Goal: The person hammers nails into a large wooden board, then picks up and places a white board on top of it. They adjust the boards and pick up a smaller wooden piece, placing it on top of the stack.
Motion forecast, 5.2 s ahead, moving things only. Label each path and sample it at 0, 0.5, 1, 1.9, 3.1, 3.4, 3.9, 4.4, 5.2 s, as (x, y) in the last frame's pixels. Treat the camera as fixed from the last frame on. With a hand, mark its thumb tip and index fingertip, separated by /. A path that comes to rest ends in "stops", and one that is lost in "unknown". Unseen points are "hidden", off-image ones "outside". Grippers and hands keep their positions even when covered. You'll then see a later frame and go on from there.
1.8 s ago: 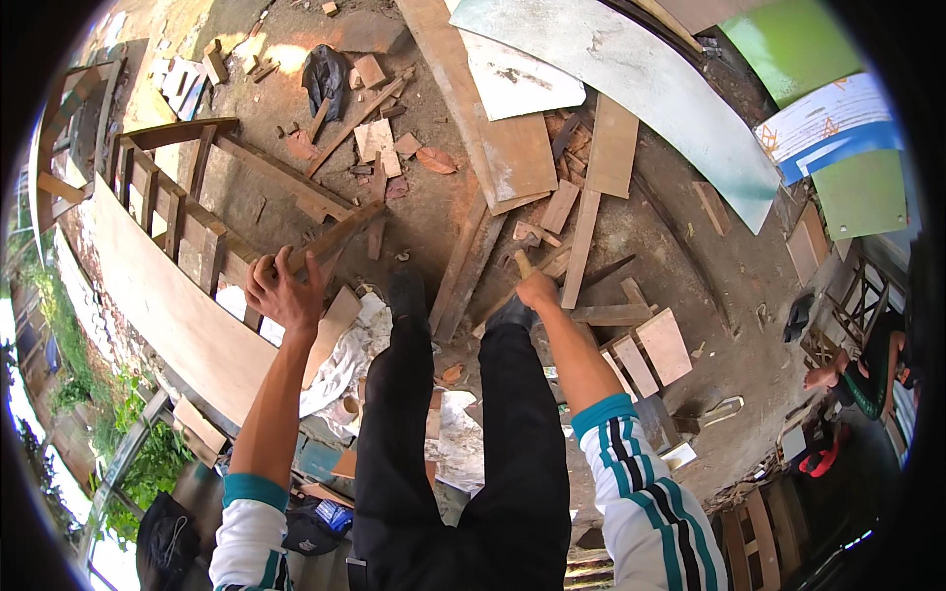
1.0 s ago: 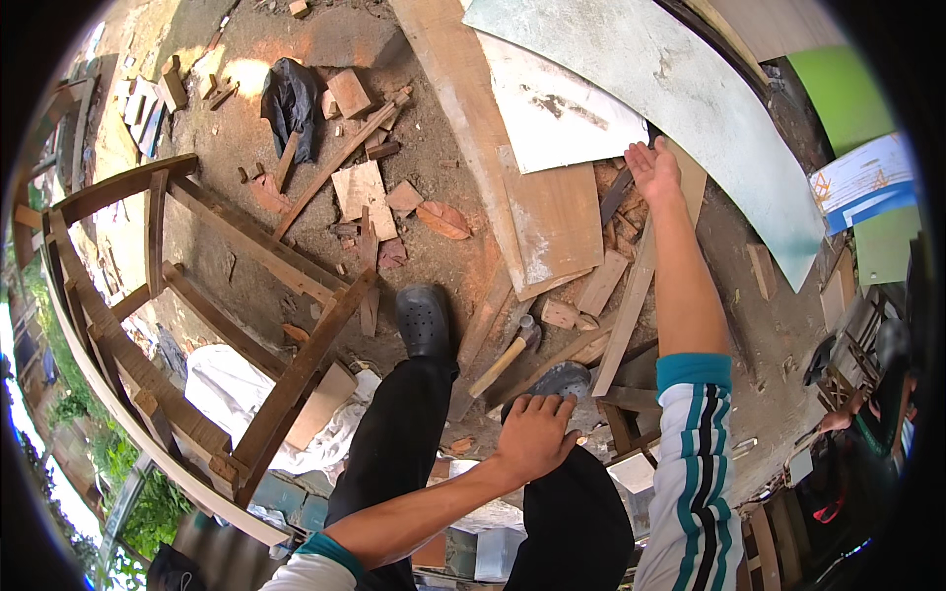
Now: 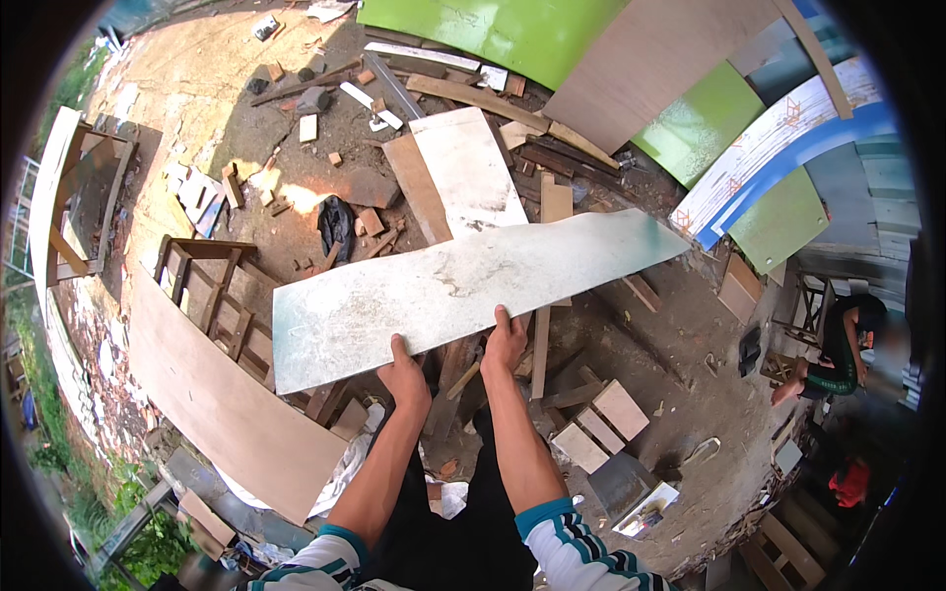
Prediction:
long white board with teal stain: (458, 284) (335, 284) (298, 235) (376, 184) (276, 304) (302, 289) (320, 278) (343, 268) (341, 265)
left hand: (398, 332)/(396, 328) (252, 391)/(258, 372) (78, 346)/(132, 298) (214, 279)/(261, 269) (283, 393)/(259, 390) (284, 395)/(258, 389) (302, 386)/(270, 376) (295, 386)/(266, 375) (240, 353)/(213, 336)
right hand: (500, 304)/(499, 305) (486, 390)/(510, 358) (461, 333)/(456, 314) (443, 368)/(487, 311) (263, 384)/(241, 362) (267, 378)/(244, 354) (258, 370)/(248, 345) (326, 308)/(351, 268) (320, 309)/(349, 275)

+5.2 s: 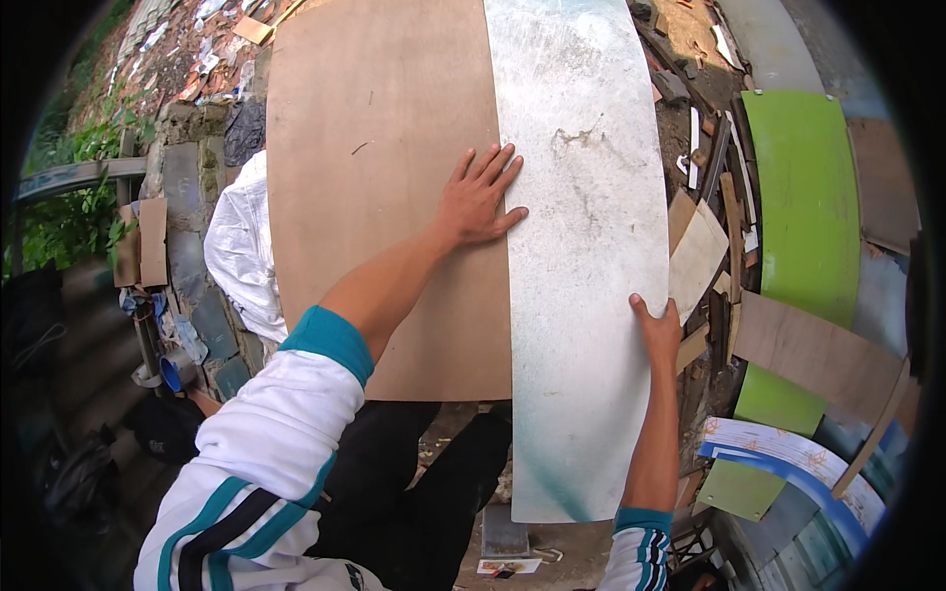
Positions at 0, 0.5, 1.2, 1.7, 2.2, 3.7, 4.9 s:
long white board with teal stain: (585, 229) (588, 215) (581, 207) (582, 207) (585, 203) (557, 207) (577, 165)
left hand: (521, 210)/(519, 159) (526, 136)/(507, 80) (524, 139)/(504, 84) (523, 140)/(504, 87) (522, 132)/(516, 91) (498, 119)/(499, 83) unknown
right hand: (633, 298)/(658, 300) (638, 284)/(661, 286) (603, 347)/(654, 349) (637, 320)/(646, 328) (641, 316)/(659, 332) (673, 207)/(626, 212) (607, 143)/(630, 120)

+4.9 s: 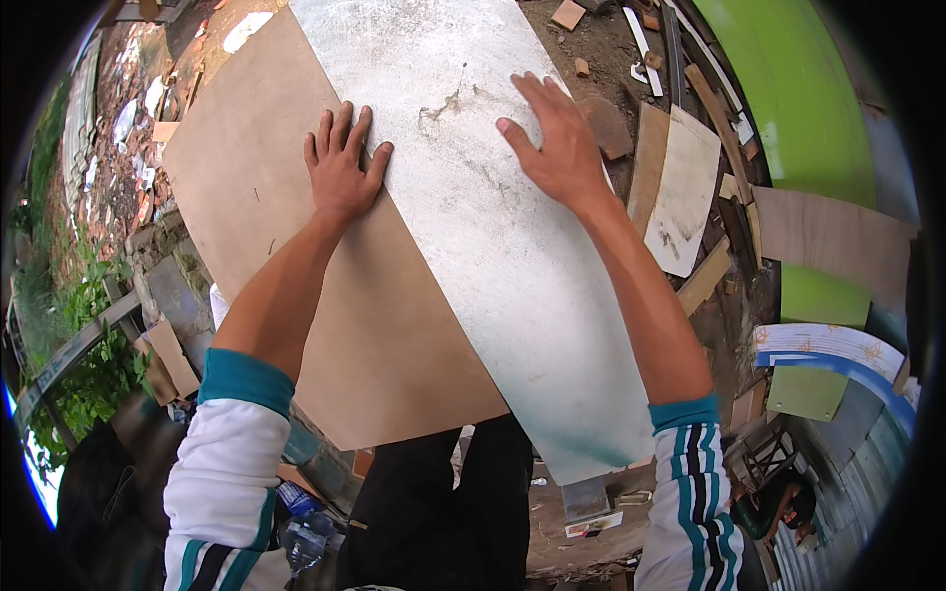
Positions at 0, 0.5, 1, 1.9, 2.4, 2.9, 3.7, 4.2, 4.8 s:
right hand: (497, 125)/(519, 77) (523, 76)/(558, 54) (495, 89)/(525, 45) (360, 87)/(355, 52) (331, 51)/(327, 24) (407, 59)/(411, 27) (333, 54)/(334, 21) (331, 71)/(335, 30) (357, 10)/(361, 12)

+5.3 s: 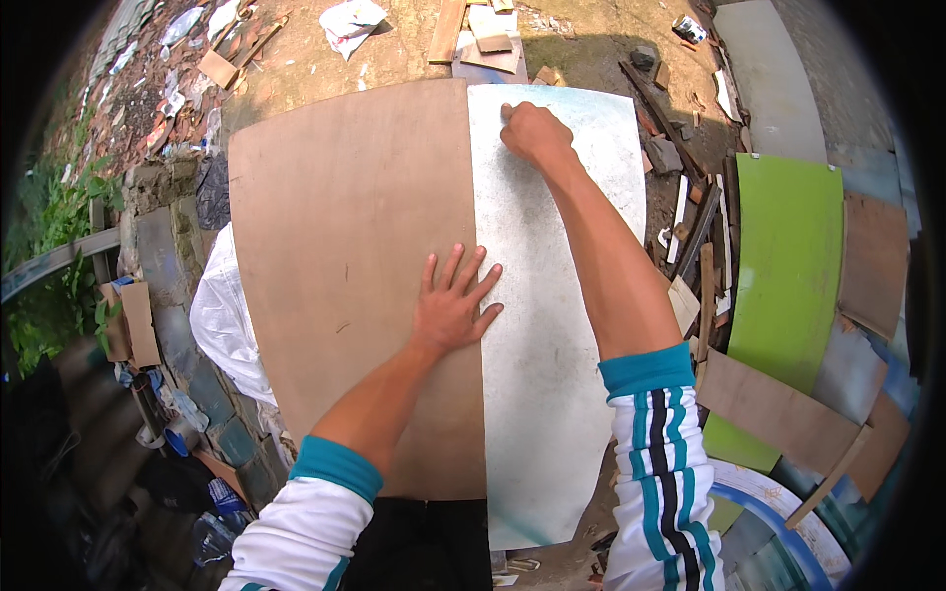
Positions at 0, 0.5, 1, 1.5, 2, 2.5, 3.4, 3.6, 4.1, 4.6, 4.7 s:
long white board with teal stain: (559, 288) (559, 288) (547, 338) (549, 347) (527, 360) (547, 392) (547, 392) (545, 383) (549, 395) (542, 415) (542, 415)
left hand: (498, 303)/(500, 267) (492, 301)/(495, 262) (493, 290)/(495, 253) (495, 283)/(496, 245) (481, 270)/(483, 232) (478, 255)/(475, 217) (512, 356)/(488, 310) (515, 352)/(491, 306) stops
right hand: (514, 127)/(512, 123) (537, 271)/(558, 242) (600, 366)/(621, 363) (603, 363)/(623, 361) (579, 394)/(620, 391) (455, 467)/(487, 444) (460, 459)/(499, 435) (456, 459)/(508, 414) (489, 449)/(531, 429) (517, 461)/(555, 440) (506, 463)/(532, 442)

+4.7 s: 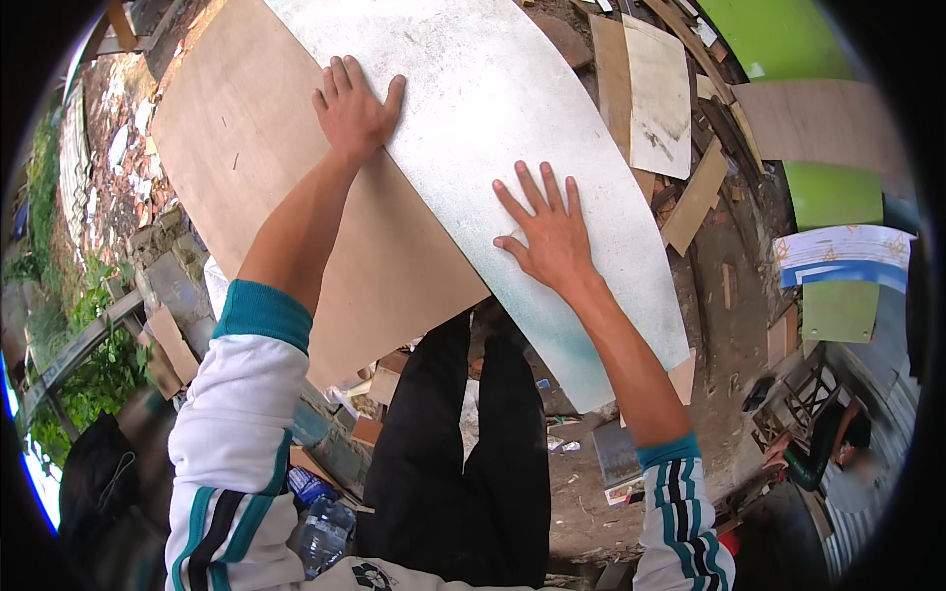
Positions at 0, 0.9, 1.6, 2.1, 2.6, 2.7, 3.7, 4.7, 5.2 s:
long white board with teal stain: (495, 140) (516, 173) (515, 145) (530, 229) (542, 278) (528, 258) (340, 182) (209, 366) (231, 286)
left hand: (401, 81)/(347, 56) (441, 145)/(385, 120) (443, 154)/(394, 125) (448, 278)/(459, 243) (357, 366)/(393, 294) (336, 379)/(378, 297) (264, 340)/(349, 262) (265, 359)/(295, 283) (278, 298)/(351, 217)
right hand: (505, 241)/(510, 183) (602, 213)/(653, 185) (622, 244)/(654, 230) (605, 468)/(609, 463) (626, 499)/(687, 477) (677, 483)/(740, 456) unknown

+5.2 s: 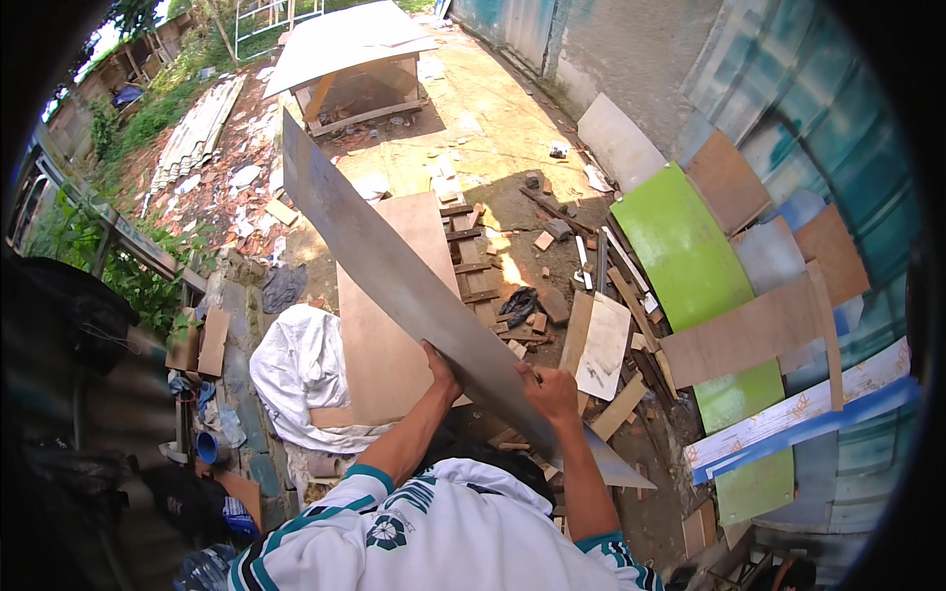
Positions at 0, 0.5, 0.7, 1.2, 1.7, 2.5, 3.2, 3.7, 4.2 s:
long white board with teal stain: (436, 318) (521, 304) (555, 307) (603, 337) (573, 381) (589, 392) (597, 335) (609, 341) (602, 363)
left hand: (421, 341)/(454, 335) (497, 324)/(489, 336) (531, 332)/(518, 330) (640, 341)/(591, 321) (586, 411)/(584, 402) (583, 416)/(581, 403) (579, 339)/(574, 343) (563, 353)/(571, 355) (546, 366)/(555, 377)
right hand: (518, 365)/(534, 383) (581, 351)/(584, 372) (605, 347)/(603, 367) (630, 394)/(624, 401) (592, 459)/(600, 449) (577, 464)/(592, 449) (609, 417)/(628, 402) (677, 384)/(684, 394) (668, 436)/(684, 433)

